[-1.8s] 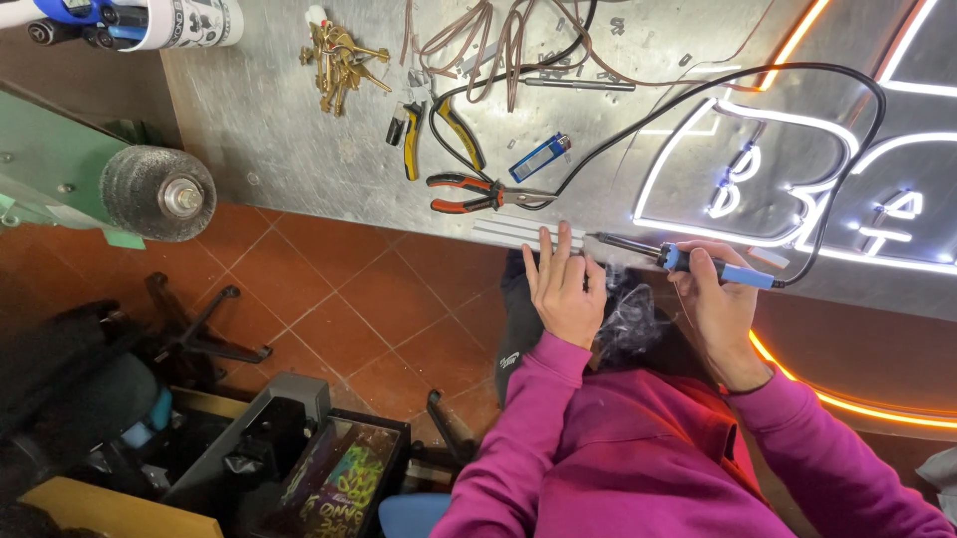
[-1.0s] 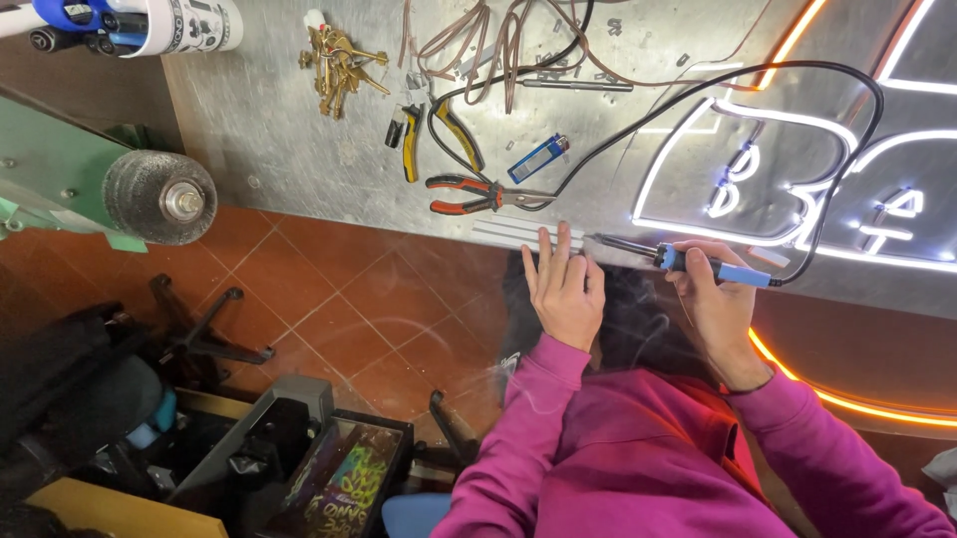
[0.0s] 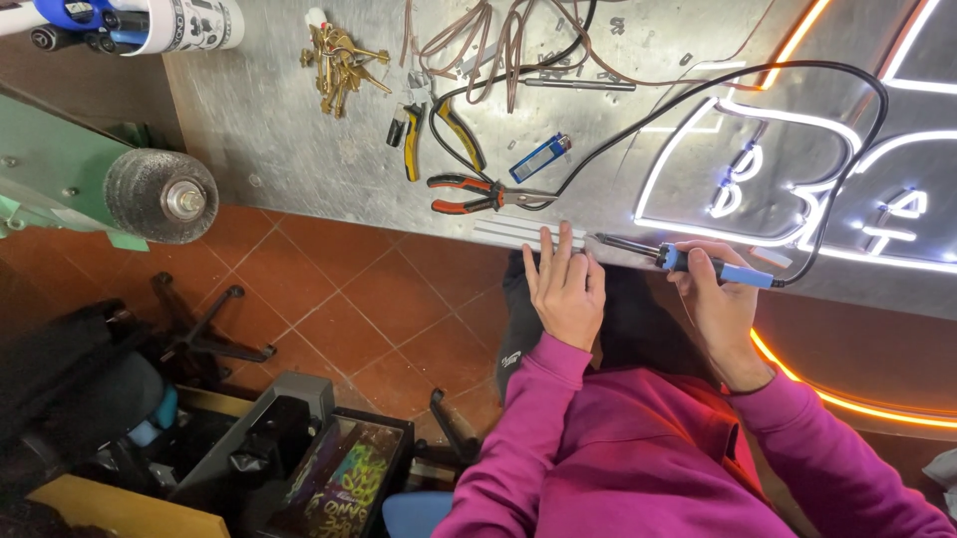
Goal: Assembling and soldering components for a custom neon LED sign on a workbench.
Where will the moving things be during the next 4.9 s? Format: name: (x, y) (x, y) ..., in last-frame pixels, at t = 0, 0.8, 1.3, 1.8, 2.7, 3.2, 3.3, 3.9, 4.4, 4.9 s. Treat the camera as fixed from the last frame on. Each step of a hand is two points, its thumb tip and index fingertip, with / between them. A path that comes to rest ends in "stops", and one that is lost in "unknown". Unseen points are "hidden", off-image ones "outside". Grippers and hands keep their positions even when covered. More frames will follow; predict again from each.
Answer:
blue-handled soldering iron: (686, 260) (686, 261) (687, 262) (685, 264) (714, 264) (768, 278) (779, 285) (769, 305) (802, 319) (828, 324)
bunch of short white LED strips: (531, 233) (531, 233) (531, 233) (531, 233) (531, 233) (531, 233) (531, 233) (531, 233) (559, 229) (530, 234)
left hand: (586, 249)/(587, 262) (587, 249)/(588, 260) (586, 248)/(588, 261) (588, 249)/(588, 262) (568, 255)/(573, 260) (526, 253)/(527, 243) (483, 231)/(483, 222) (460, 267)/(458, 243) (524, 261)/(538, 245) (511, 276)/(516, 254)
right hand: (694, 250)/(684, 248) (694, 249)/(684, 248) (695, 252)/(683, 249) (695, 253)/(682, 251) (732, 254)/(716, 249) (801, 272)/(779, 264) (814, 277)/(788, 268) (816, 306)/(788, 294) (856, 315)/(821, 300) (873, 320)/(845, 304)

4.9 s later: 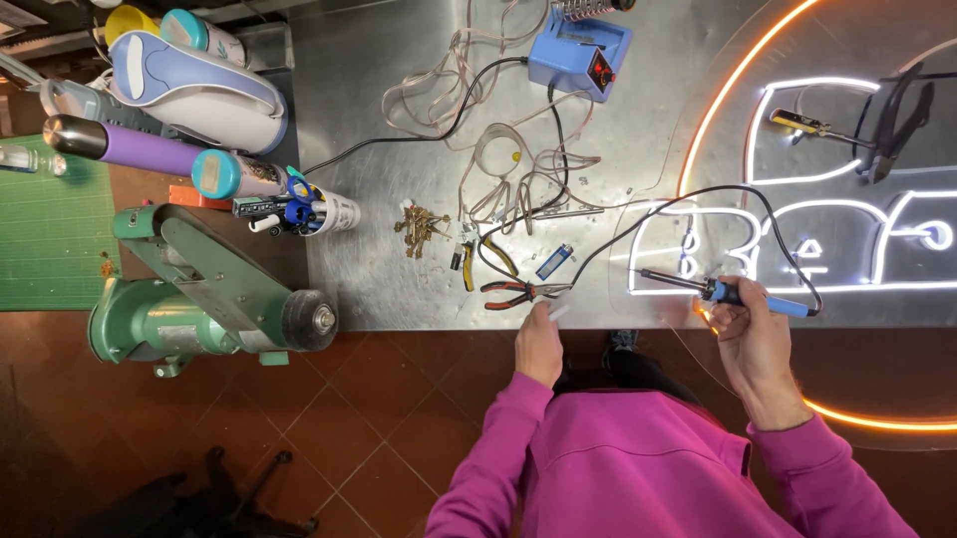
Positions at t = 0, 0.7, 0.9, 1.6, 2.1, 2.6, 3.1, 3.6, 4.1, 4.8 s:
blue-handled soldering iron: (725, 293) (613, 339) (610, 348) (632, 323) (630, 302) (663, 273) (662, 266) (657, 265) (651, 266) (644, 267)
bunch of short white LED strips: (555, 311) (569, 342) (574, 343) (589, 332) (606, 323) (593, 307) (586, 298) (576, 297) (568, 298) (563, 297)
left hand: (549, 322)/(550, 308) (568, 326)/(567, 319) (573, 327)/(573, 318) (560, 329)/(559, 327) (608, 333)/(598, 314) (589, 315)/(578, 309) (584, 298)/(577, 298) (574, 302)/(569, 301) (561, 300)/(560, 299) (557, 294)/(559, 293)
right hand: (743, 285)/(728, 280) (607, 373)/(598, 353) (609, 372)/(598, 357) (620, 339)/(619, 326) (606, 322)/(621, 304) (632, 294)/(650, 274) (636, 286)/(652, 267) (632, 284)/(644, 267) (630, 281)/(640, 267) (623, 285)/(632, 269)

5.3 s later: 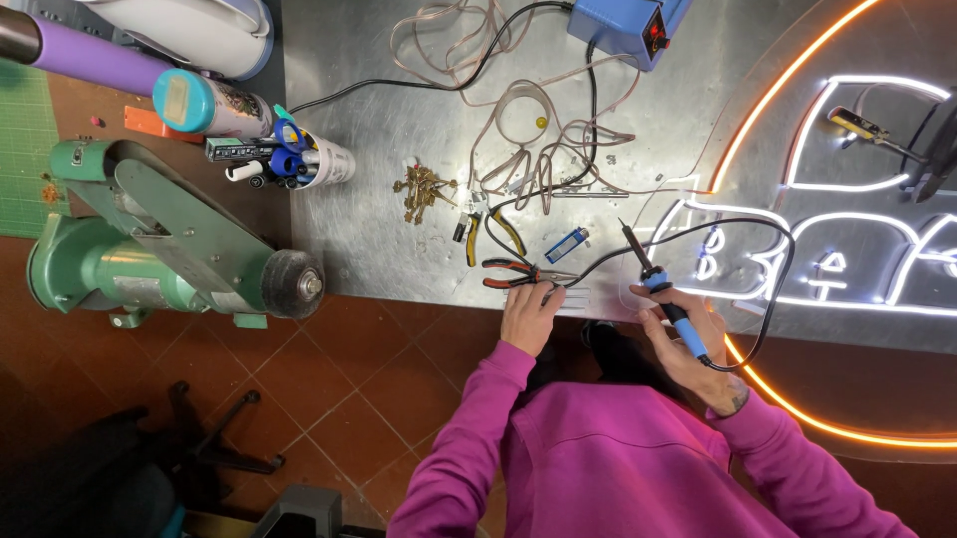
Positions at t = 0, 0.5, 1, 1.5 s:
bunch of short white LED strips: (567, 300) (559, 304) (557, 308) (541, 309)
left hand: (550, 292)/(564, 289) (548, 295)/(554, 286) (560, 296)/(554, 290) (458, 293)/(449, 284)

